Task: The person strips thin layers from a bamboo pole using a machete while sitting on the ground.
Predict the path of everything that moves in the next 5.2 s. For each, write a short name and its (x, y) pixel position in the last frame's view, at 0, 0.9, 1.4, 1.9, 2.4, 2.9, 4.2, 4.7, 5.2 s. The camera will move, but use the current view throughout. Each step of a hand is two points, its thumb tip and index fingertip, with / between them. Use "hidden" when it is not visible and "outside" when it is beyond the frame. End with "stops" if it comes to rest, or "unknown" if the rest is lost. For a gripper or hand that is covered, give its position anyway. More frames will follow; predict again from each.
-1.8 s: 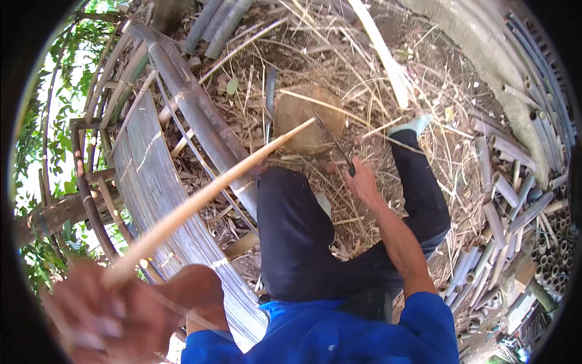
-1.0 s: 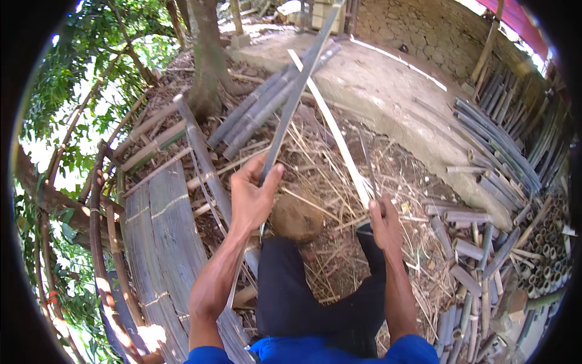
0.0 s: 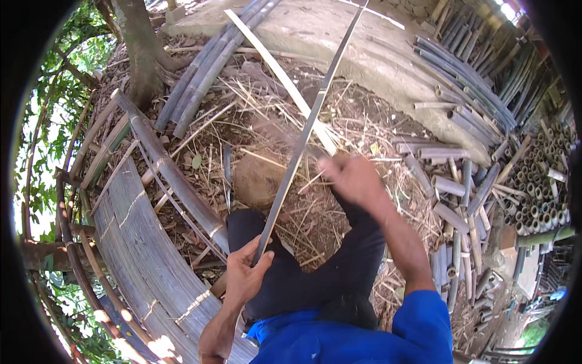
long thin bamboo strip: (291, 173) (289, 197) (295, 198) (301, 211) (288, 216) (313, 220) (285, 211) (286, 224) (297, 230)
machete: (305, 147) (321, 166) (279, 243) (354, 137) (300, 197) (366, 140) (291, 222) (297, 220) (375, 139)
left hand: (273, 255)/(272, 242) (277, 258)/(281, 244) (288, 256)/(286, 236) (276, 277)/(281, 270) (285, 254)/(286, 234) (268, 305)/(273, 287) (274, 259)/(277, 246) (262, 285)/(267, 276) (255, 310)/(257, 302)
right hand: (329, 155)/(343, 165) (333, 178)/(348, 185) (296, 248)/(316, 238) (354, 159)/(361, 171) (308, 230)/(324, 229) (365, 148)/(362, 168) (310, 217)/(325, 221) (314, 220)/(328, 218) (375, 148)/(378, 164)

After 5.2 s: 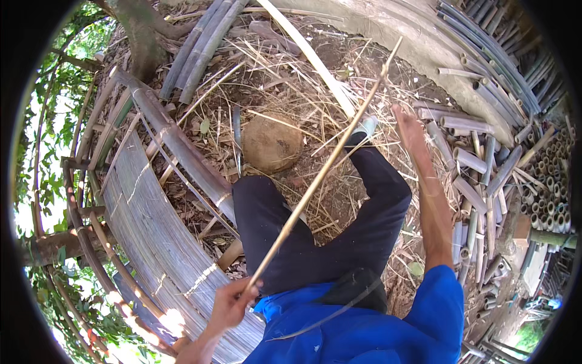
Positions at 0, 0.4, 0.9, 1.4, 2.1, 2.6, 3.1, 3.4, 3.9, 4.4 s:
long thin bamboo strip: (305, 200) (289, 174) (288, 191) (329, 202) (292, 185) (299, 193) (314, 202) (295, 185) (292, 188) (329, 204)
machete: (393, 100) (284, 205) (302, 186) (420, 94) (303, 169) (326, 144) (382, 111) (289, 202) (307, 173) (403, 100)
left hand: (258, 289)/(260, 280) (285, 226)/(282, 205) (277, 247)/(275, 227) (262, 313)/(262, 297) (287, 229)/(290, 216) (281, 263)/(285, 250) (268, 278)/(276, 272) (283, 217)/(292, 209) (278, 228)/(286, 220) (265, 312)/(264, 297)
right hand: (393, 109)/(396, 127) (307, 205)/(324, 199) (321, 189)/(335, 188) (413, 99)/(418, 115) (316, 194)/(334, 194) (335, 161)/(349, 164) (383, 116)/(384, 138) (314, 208)/(328, 200) (317, 194)/(333, 191) (393, 114)/(402, 120)

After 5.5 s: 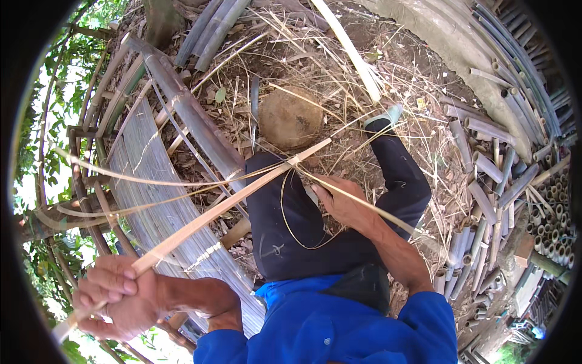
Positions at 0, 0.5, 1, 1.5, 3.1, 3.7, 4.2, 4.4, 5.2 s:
long thin bamboo strip: (200, 223) (201, 214) (236, 208) (244, 207) (240, 204) (242, 202) (245, 202) (245, 206) (230, 207)
machete: (307, 176) (288, 165) (266, 167) (276, 149) (284, 137) (311, 139) (275, 150) (281, 161) (299, 150)
left hand: (82, 325)/(92, 306) (117, 355)/(121, 313) outside/(162, 325) outside/(166, 337) (142, 362)/(158, 331) (141, 363)/(156, 330) (154, 357)/(175, 329) (153, 358)/(173, 337) (133, 355)/(147, 325)
right hand: (315, 188)/(315, 176) (305, 193)/(302, 169) (289, 187)/(298, 174) (305, 177)/(309, 170) (303, 172)/(308, 159) (321, 159)/(329, 153) (304, 173)/(309, 164) (301, 176)/(307, 168) (311, 167)/(317, 159)

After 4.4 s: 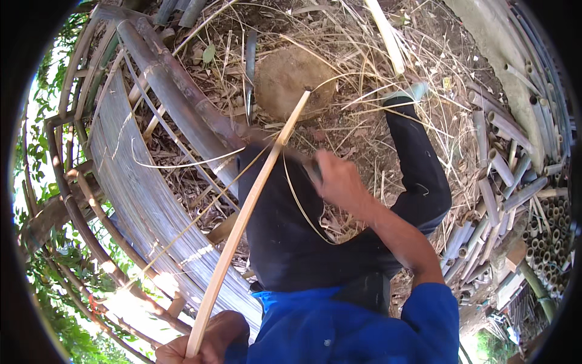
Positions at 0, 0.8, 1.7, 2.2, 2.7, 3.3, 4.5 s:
long thin bamboo strip: (238, 227) (220, 240) (231, 230) (222, 229) (243, 238) (242, 232) (171, 265)
machete: (284, 150) (308, 135) (283, 149) (322, 115) (234, 190) (260, 152) (414, 87)
left hand: outside outside outside outside outside outside (134, 290)/(153, 285)
right hand: (308, 171)/(318, 161) (322, 158)/(330, 148) (309, 172)/(313, 165) (338, 143)/(344, 139) (289, 201)/(297, 191) (304, 172)/(310, 165) (388, 89)/(394, 91)

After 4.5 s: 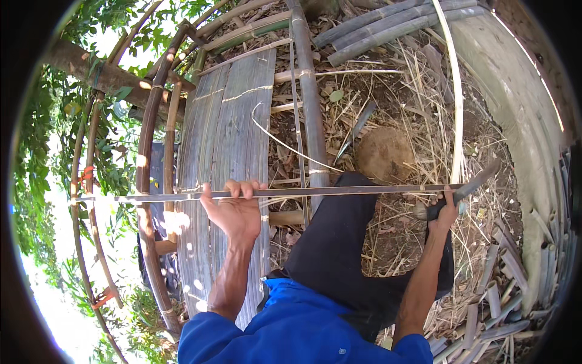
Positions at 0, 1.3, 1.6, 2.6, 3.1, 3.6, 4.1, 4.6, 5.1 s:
long thin bamboo strip: (264, 193) (119, 26) (153, 93) (225, 189) (232, 186) (228, 169) (230, 157) (300, 179) (300, 166)
machete: (462, 191) (453, 165) (418, 151) (335, 142) (377, 132) (482, 192) (450, 187) (402, 187) (389, 176)
right hand: (447, 186)/(449, 189) (447, 195)/(457, 195) (419, 189)/(430, 189) (326, 168)/(336, 162) (365, 149)/(371, 151) (465, 202)/(471, 203) (435, 203)/(441, 202) (401, 203)/(409, 187) (392, 207)/(399, 192)

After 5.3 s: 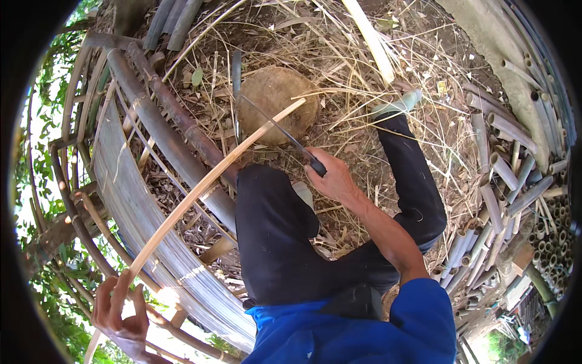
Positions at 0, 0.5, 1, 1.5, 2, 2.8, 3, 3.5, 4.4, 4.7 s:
long thin bamboo strip: (177, 215) (191, 207) (203, 210) (221, 208) (224, 209) (164, 245) (145, 224) (164, 212) (164, 202) (162, 200)
machete: (286, 136) (306, 130) (290, 112) (291, 102) (290, 105) (307, 87) (284, 86) (207, 100) (125, 151) (127, 159)
left hand: (124, 285)/(117, 274) (114, 303)/(116, 299) (138, 300)/(141, 298) (158, 311)/(154, 308) (167, 314)/(164, 312) (161, 269)/(157, 262) (149, 241)/(147, 233) (178, 228)/(168, 231) (212, 261)/(226, 266) (220, 265)/(232, 271)
right hand: (308, 168)/(308, 148) (313, 146)/(321, 134) (309, 141)/(312, 128) (310, 132)/(321, 123) (307, 136)/(318, 130) (318, 125)/(329, 122) (308, 132)/(321, 127) (236, 139)/(251, 125) (143, 175)/(145, 165) (143, 178)/(145, 168)

